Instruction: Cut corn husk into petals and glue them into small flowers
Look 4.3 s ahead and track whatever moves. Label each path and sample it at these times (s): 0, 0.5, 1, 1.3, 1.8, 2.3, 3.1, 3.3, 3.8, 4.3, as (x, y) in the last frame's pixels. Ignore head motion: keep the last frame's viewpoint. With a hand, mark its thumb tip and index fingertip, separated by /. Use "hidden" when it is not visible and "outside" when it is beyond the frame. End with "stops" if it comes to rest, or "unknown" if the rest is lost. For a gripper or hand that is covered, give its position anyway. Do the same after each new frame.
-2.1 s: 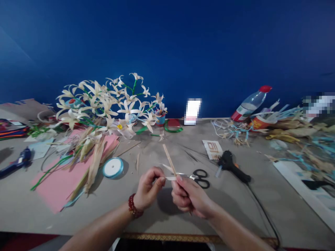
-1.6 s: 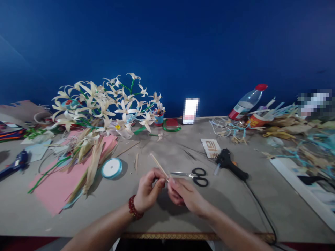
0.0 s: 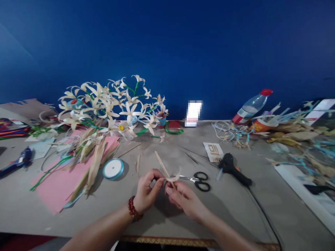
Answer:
wooden stick: (168, 176) (167, 179) (192, 156) (203, 145) (190, 151) stops
black-handled scissors: (193, 180) (193, 180) (193, 180) (193, 180) (193, 180) (193, 180) (194, 181) (192, 185) (183, 208) (181, 209)
pale corn husk strip: (172, 179) (170, 179) (169, 174) (171, 167) (177, 177) (179, 171) (157, 172) (157, 174) (158, 176) (159, 177)
left hand: (163, 180)/(164, 183) (165, 185)/(166, 188) (160, 172)/(159, 176) (160, 171)/(160, 175) (160, 178)/(161, 179) (170, 194)/(173, 187) (164, 183)/(162, 185) (162, 182)/(159, 183) (165, 183)/(163, 187) (166, 185)/(165, 188)
right hand: (166, 188)/(167, 193) (172, 182)/(177, 201) unknown

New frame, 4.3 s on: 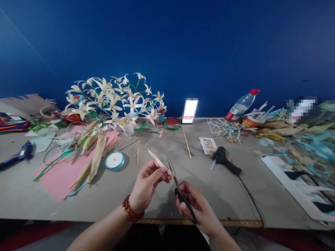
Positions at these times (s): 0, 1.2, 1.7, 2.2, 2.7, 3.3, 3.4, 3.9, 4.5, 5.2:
black-handled scissors: (179, 190) (187, 177) (173, 187) (170, 188) (171, 187) (170, 188) (170, 187) (171, 189) (172, 188) (174, 190)
pale corn husk strip: (159, 162) (171, 190) (166, 176) (166, 175) (168, 174) (169, 173) (169, 173) (166, 175) (167, 175) (167, 178)
left hand: (166, 168)/(165, 171) (164, 179)/(160, 166) (166, 174)/(166, 176) (165, 173)/(164, 178) (167, 174)/(164, 180) (169, 173)/(166, 180) (168, 173)/(166, 181) (166, 173)/(165, 178) (167, 174)/(166, 181) (167, 176)/(164, 180)
right hand: (180, 202)/(180, 196) (175, 192)/(182, 182) (172, 198)/(173, 192) (167, 202)/(169, 195) (165, 198)/(169, 193) (166, 196)/(168, 194) (167, 195)/(168, 194) (172, 204)/(171, 198) (170, 202)/(171, 197) (177, 205)/(178, 201)

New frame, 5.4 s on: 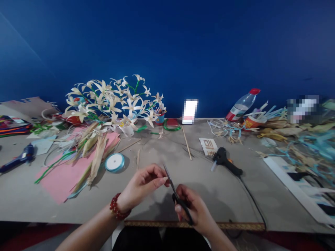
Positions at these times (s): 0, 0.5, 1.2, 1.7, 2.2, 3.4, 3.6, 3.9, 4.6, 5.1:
black-handled scissors: (175, 192) (187, 182) (193, 182) (177, 193) (176, 193) (176, 194) (176, 196) stops
pale corn husk strip: (166, 180) (171, 190) (164, 173) (162, 164) (161, 163) (162, 163) (161, 164) (161, 167) (166, 172) (167, 171)
left hand: (166, 179)/(163, 181) (175, 191)/(174, 187) (172, 183)/(173, 186) (168, 176)/(166, 181) (169, 174)/(165, 181) (167, 175)/(166, 183) (166, 176)/(166, 185) (166, 178)/(166, 187) (168, 185)/(166, 193) (169, 183)/(166, 192)
right hand: (175, 204)/(179, 202) (173, 195)/(181, 184) (175, 187)/(181, 181) (176, 209)/(177, 203) (172, 205)/(179, 203) (172, 207)/(181, 205) (174, 208)/(180, 206) (174, 211)/(180, 208) (177, 214)/(178, 206) (178, 213)/(179, 207)

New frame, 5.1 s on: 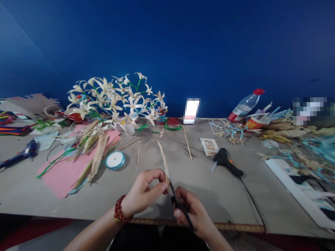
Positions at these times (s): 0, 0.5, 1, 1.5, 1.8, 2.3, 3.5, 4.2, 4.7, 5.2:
black-handled scissors: (175, 197) (176, 197) (176, 197) (185, 180) (184, 172) (192, 172) (178, 194) stops
pale corn husk strip: (166, 170) (166, 171) (166, 177) (169, 182) (171, 188) (168, 176) (163, 171) (163, 172) (163, 172) (165, 176)
left hand: (169, 182)/(165, 191) (169, 182)/(166, 191) (169, 183)/(165, 193) (169, 187)/(166, 193) (168, 191)/(168, 195) (171, 181)/(169, 180) (169, 174)/(166, 180) (169, 174)/(166, 180) (169, 175)/(163, 181) (170, 179)/(165, 185)
right hand: (176, 212)/(178, 206) (176, 211)/(178, 206) (175, 211)/(180, 206) (177, 190)/(181, 186) (171, 185)/(177, 175) (175, 179)/(180, 175) (177, 207)/(183, 200) (178, 207)/(185, 201) (177, 207)/(186, 201) (175, 208)/(185, 201)

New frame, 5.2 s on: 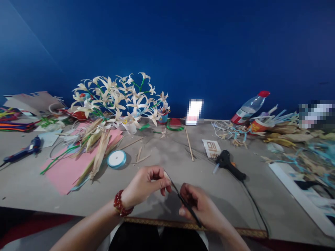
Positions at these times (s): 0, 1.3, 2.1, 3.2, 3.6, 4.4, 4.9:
black-handled scissors: (181, 197) (180, 197) (185, 186) (191, 175) (189, 172) (178, 165) (178, 165)
pale corn husk strip: (166, 176) (166, 178) (167, 180) (171, 191) (169, 184) (168, 171) (166, 164)
left hand: (172, 180)/(166, 186) (172, 183)/(166, 188) (171, 186)/(167, 191) (170, 185)/(170, 191) (169, 180)/(166, 188) (170, 168)/(170, 174) (164, 165)/(165, 169)
right hand: (177, 210)/(187, 202) (177, 211)/(188, 204) (179, 196)/(184, 193) (174, 187)/(182, 180) (183, 175)/(190, 176) (173, 167)/(172, 169) (169, 164)/(171, 168)

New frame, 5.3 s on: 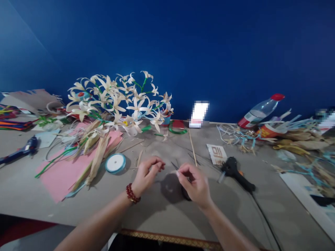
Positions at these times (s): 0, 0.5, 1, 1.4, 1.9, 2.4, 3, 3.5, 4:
pale corn husk strip: (177, 172) (170, 171) (175, 172) (171, 175) (173, 174) (172, 172) (174, 172) (173, 173) (172, 174)
left hand: (161, 165)/(165, 168) (163, 171)/(166, 173) (162, 171)/(164, 176) (168, 176)/(169, 180) (170, 177)/(171, 180) (164, 172)/(167, 175) (165, 171)/(169, 169) (168, 174)/(170, 174) (167, 177)/(169, 180)

